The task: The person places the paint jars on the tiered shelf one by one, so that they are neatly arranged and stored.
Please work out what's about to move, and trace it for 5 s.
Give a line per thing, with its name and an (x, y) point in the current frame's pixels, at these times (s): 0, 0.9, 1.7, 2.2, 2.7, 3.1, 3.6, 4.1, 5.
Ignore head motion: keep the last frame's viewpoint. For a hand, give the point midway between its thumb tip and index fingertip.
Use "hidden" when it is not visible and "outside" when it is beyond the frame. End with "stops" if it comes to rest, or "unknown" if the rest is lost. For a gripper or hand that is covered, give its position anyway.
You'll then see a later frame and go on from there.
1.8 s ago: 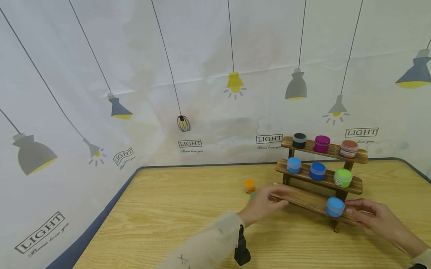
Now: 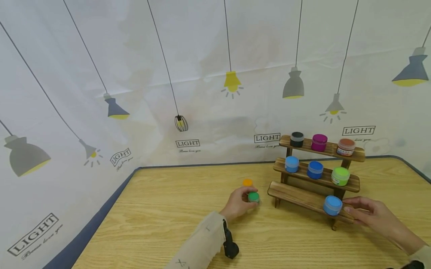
green paint jar: (253, 199) (253, 199) (293, 201) (302, 195) (308, 196) stops
left hand: (256, 194) (257, 194) (296, 197) (303, 191) (310, 192) (311, 191) (310, 192) (287, 194) (249, 180)

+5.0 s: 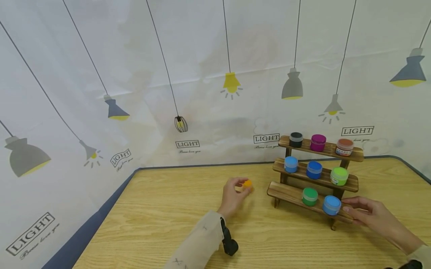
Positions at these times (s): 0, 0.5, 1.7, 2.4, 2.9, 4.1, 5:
orange paint jar: (247, 185) (247, 185) (246, 188) (251, 190) (261, 186) (285, 190) (285, 191)
left hand: (249, 181) (248, 181) (248, 183) (253, 185) (264, 182) (286, 185) (286, 186)

